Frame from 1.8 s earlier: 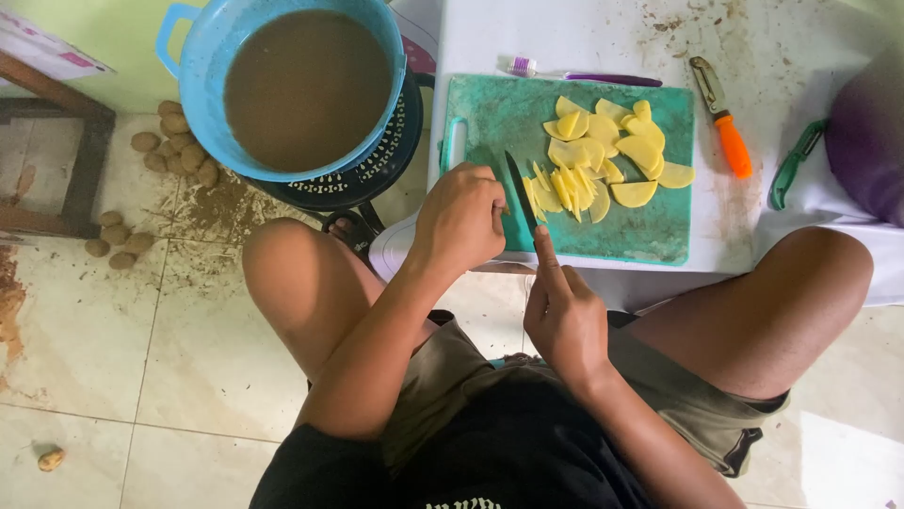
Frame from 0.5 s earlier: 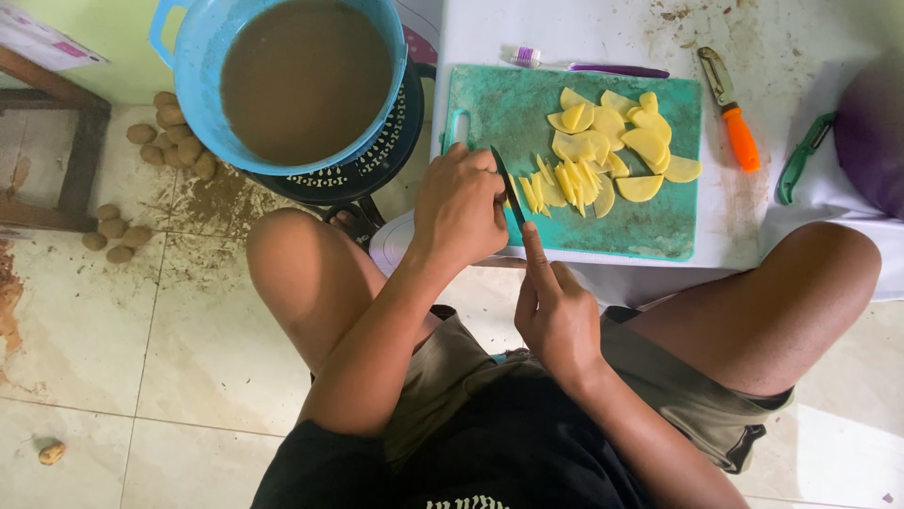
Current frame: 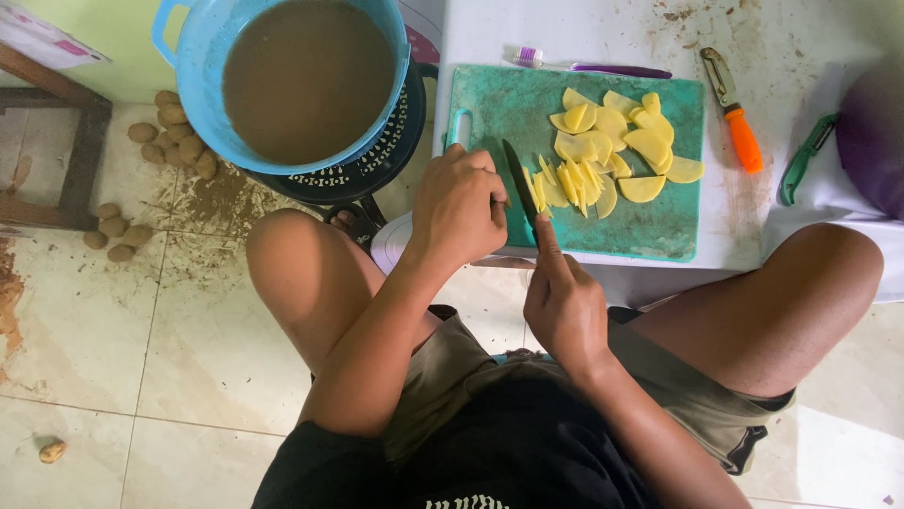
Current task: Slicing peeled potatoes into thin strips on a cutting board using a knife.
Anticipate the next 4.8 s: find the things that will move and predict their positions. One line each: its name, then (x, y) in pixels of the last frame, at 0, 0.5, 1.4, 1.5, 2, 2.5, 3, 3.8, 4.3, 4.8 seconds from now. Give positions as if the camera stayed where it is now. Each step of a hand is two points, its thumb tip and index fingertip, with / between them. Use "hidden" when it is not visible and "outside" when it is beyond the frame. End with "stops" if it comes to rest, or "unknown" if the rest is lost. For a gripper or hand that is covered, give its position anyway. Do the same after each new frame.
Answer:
black-handled knife: (533, 218) (523, 224) (583, 214) (578, 201) (584, 201) (602, 208) (673, 201) (617, 210) (585, 225) (557, 238)
pile of potato strips: (571, 185) (571, 185) (563, 181) (565, 183) (575, 172) (568, 180) (551, 190) stops
left hand: (490, 205)/(500, 203) (487, 204)/(490, 197) (518, 178)/(522, 179) (533, 176)/(540, 177) (583, 221)/(583, 191) (588, 225)/(602, 173) (569, 130)/(581, 114) (522, 162)/(535, 163) (509, 201)/(519, 207) (509, 211)/(514, 213)
right hand: (544, 262)/(537, 210) (538, 272)/(526, 222) (599, 253)/(589, 211) (603, 246)/(588, 214) (601, 239)/(590, 213) (606, 246)/(614, 217) (685, 250)/(682, 222) (627, 254)/(635, 222) (591, 261)/(594, 232) (570, 278)/(573, 240)

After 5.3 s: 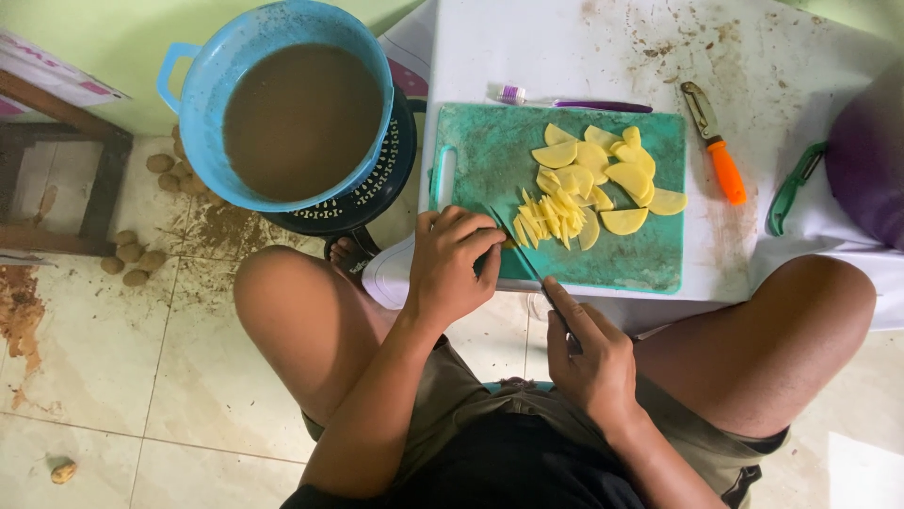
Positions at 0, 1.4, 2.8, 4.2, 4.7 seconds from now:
right hand: (558, 323)/(552, 280) (570, 320)/(558, 280) (571, 314)/(547, 282) (568, 312)/(548, 279) (564, 304)/(550, 272)

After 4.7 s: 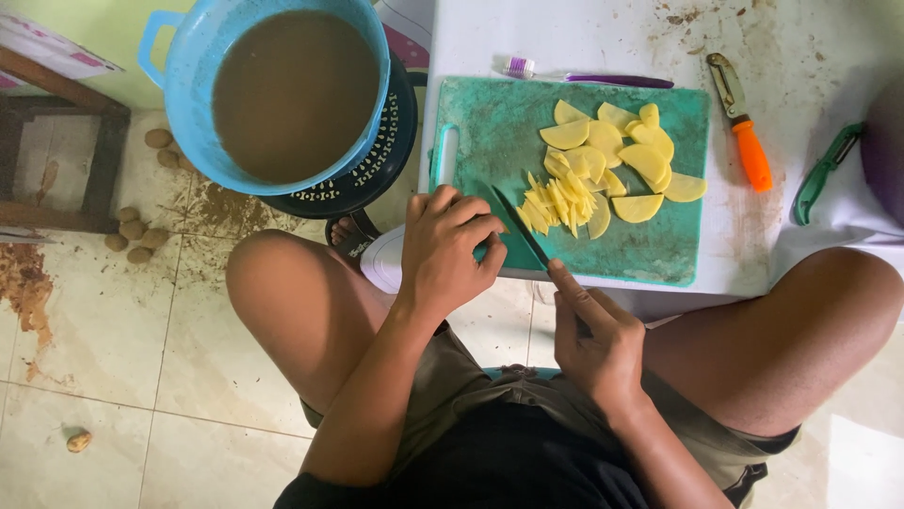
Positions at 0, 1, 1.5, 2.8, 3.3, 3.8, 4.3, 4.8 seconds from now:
black-handled knife: (544, 259) (535, 262) (564, 257) (699, 222) (724, 222) (710, 221) (539, 262) (566, 239)
potato slice: hidden hidden hidden hidden hidden (644, 142) (476, 213) (492, 216)
left hand: (493, 229)/(499, 231) (488, 230)/(497, 229) (479, 218)/(490, 216) (586, 189)/(609, 181) (611, 174)/(661, 150) (645, 147)/(649, 143) (468, 224)/(463, 197) (486, 239)/(490, 221)
right hand: (567, 293)/(552, 260) (563, 298)/(544, 266) (578, 285)/(570, 253) (720, 273)/(711, 242) (741, 276)/(736, 243) (725, 271)/(725, 242) (560, 310)/(560, 267) (584, 286)/(587, 247)

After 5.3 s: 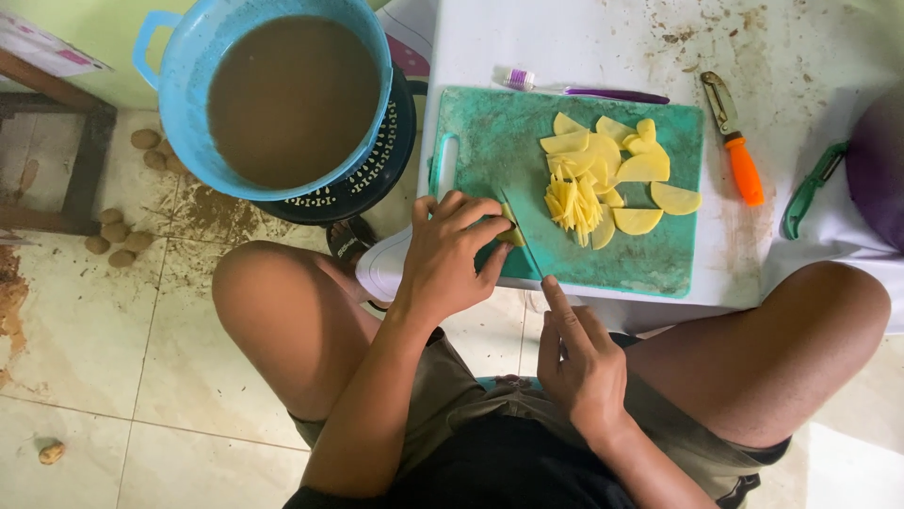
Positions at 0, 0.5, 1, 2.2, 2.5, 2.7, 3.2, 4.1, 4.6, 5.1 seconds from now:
right hand: (557, 321)/(553, 278) (559, 329)/(548, 285) (564, 312)/(559, 270) (557, 324)/(544, 280) (552, 328)/(543, 278) (548, 317)/(542, 271) (554, 326)/(543, 278) (552, 317)/(538, 272) (557, 306)/(544, 261) (551, 319)/(535, 273)

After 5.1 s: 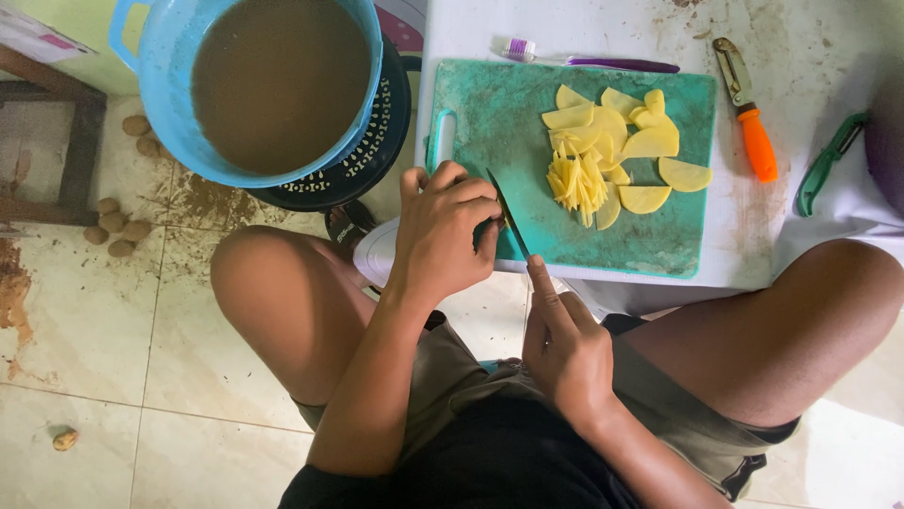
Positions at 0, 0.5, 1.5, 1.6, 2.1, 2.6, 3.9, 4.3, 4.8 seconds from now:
black-handled knife: (524, 250) (537, 243) (528, 251) (524, 252) (537, 237) (518, 250) (552, 229) (527, 246) (667, 211)
left hand: (494, 221)/(498, 218) (497, 217)/(498, 220) (494, 220)/(496, 224) (494, 220)/(496, 224) (490, 221)/(496, 222) (488, 218)/(491, 220) (548, 244)/(538, 210) (547, 243)/(547, 198) (534, 147)/(571, 136)
right hand: (547, 299)/(529, 252) (558, 290)/(543, 244) (550, 297)/(536, 251) (547, 296)/(531, 252) (553, 280)/(542, 235) (546, 296)/(525, 250) (576, 267)/(556, 249) (546, 281)/(532, 260) (679, 265)/(680, 231)

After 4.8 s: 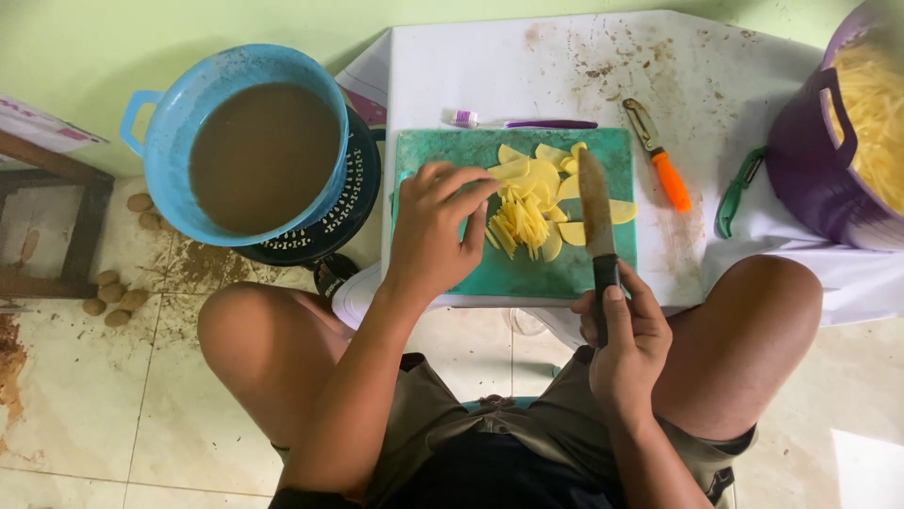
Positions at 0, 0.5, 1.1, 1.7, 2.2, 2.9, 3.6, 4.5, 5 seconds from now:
black-handled knife: (600, 246) (610, 245) (604, 244) (509, 286) (521, 280) (508, 287) (493, 281) (481, 287) (494, 287)
potato slice: hidden hidden hidden (430, 242) (434, 253) (441, 242) (458, 261) stops
left hand: (479, 199)/(507, 189) (504, 199)/(531, 185) (502, 169)/(504, 170) (418, 239)/(426, 229) (431, 257)/(442, 248) (441, 248)/(436, 235) (454, 267)/(451, 254) (447, 257)/(453, 251) (450, 255)/(454, 255)
right hand: (616, 291)/(613, 262) (624, 288)/(625, 258) (619, 286)/(618, 257) (526, 322)/(524, 287) (539, 316)/(536, 282) (526, 325)/(521, 286) (510, 319)/(506, 279) (508, 331)/(485, 291) (517, 326)/(501, 287)

